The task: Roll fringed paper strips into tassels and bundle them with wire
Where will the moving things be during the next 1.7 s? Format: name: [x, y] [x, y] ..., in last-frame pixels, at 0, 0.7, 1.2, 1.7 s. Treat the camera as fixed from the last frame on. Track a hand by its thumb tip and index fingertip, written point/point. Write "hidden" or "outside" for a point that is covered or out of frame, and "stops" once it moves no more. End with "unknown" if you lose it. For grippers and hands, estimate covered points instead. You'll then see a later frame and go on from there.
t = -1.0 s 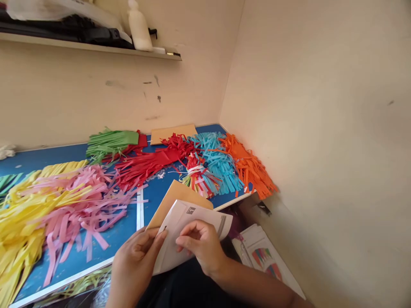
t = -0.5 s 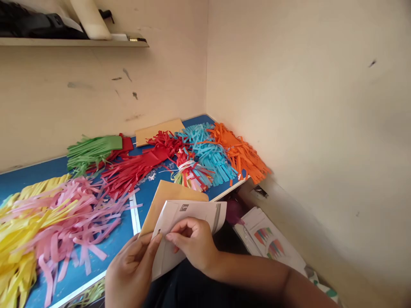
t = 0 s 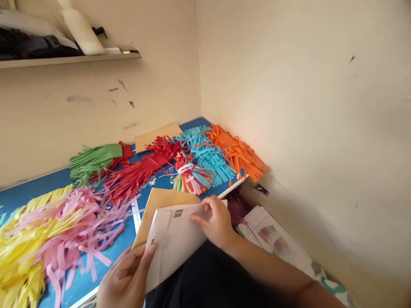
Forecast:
white envelope with printed tassel picture: [177, 240] [185, 247] [143, 244] [136, 214]
brown paper sheet with tape: [159, 205] [180, 213] [124, 206] [67, 198]
left hand: [156, 247]/[156, 244] [171, 244]/[170, 253] unknown
right hand: [183, 220]/[195, 210] [174, 236]/[184, 226] [212, 227]/[196, 215] [175, 220]/[170, 202]

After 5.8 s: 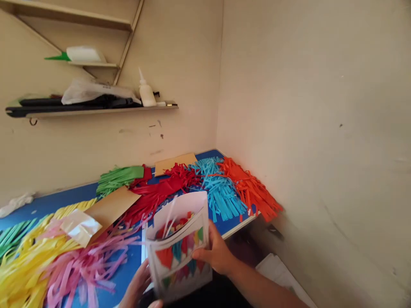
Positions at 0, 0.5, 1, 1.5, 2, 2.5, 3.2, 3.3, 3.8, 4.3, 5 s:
white envelope with printed tassel picture: [180, 250] [170, 277] [178, 276] [175, 276] [177, 269] [178, 264] [175, 267] [174, 268] [173, 271] [166, 282] [166, 292]
multicolored tassel bundle: [176, 228] [171, 261] hidden hidden hidden hidden hidden hidden hidden hidden hidden
right hand: [194, 261]/[195, 222] [190, 297]/[189, 262] [189, 261]/[190, 239] [195, 257]/[197, 236] [191, 241]/[191, 233] [193, 228]/[189, 226] [185, 238]/[187, 232] [185, 239]/[184, 234] [181, 245]/[178, 246] [171, 252]/[168, 256] [158, 269]/[165, 268]

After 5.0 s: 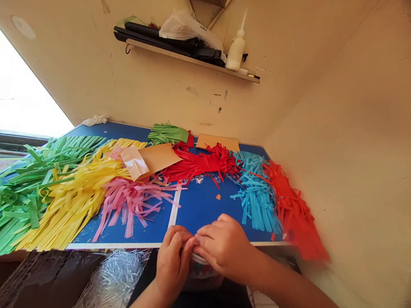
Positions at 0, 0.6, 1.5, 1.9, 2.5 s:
white envelope with printed tassel picture: [200, 270] [211, 263] [220, 264] [218, 267] [226, 270]
left hand: [188, 237]/[193, 242] [213, 236]/[210, 222] [223, 236]/[226, 227] [211, 241]/[221, 234] [230, 243]/[228, 239]
right hand: [198, 244]/[200, 244] [220, 231]/[220, 229] [217, 243]/[223, 220] [218, 245]/[219, 229] [229, 251]/[225, 232]

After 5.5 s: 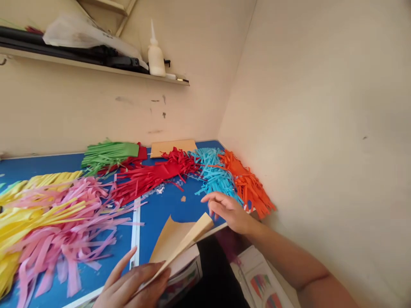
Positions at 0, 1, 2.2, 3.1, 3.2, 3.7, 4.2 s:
white envelope with printed tassel picture: hidden [164, 266] [171, 267] [202, 245] [210, 243] [221, 245] [223, 247]
brown paper sheet with tape: hidden [176, 227] [187, 198] [203, 185] stops
right hand: [207, 214]/[201, 212] [179, 222]/[175, 224] [195, 170]/[205, 155] [207, 243]/[215, 189] [223, 247]/[230, 198] [221, 250]/[223, 251] [222, 246]/[225, 252]

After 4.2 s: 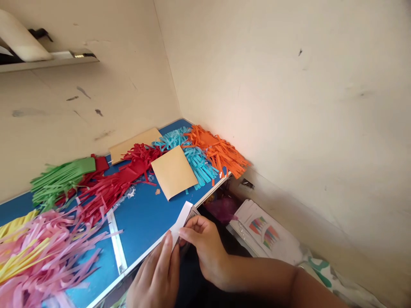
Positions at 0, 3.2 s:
left hand: [170, 248]/[172, 235] outside
right hand: [176, 231]/[186, 232] [116, 182]/[120, 164]

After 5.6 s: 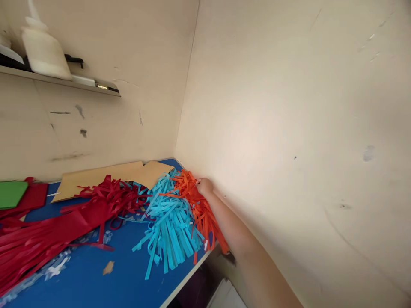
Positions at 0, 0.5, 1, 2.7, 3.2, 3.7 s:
orange fringed paper strip: hidden hidden hidden [176, 195] [76, 301] hidden

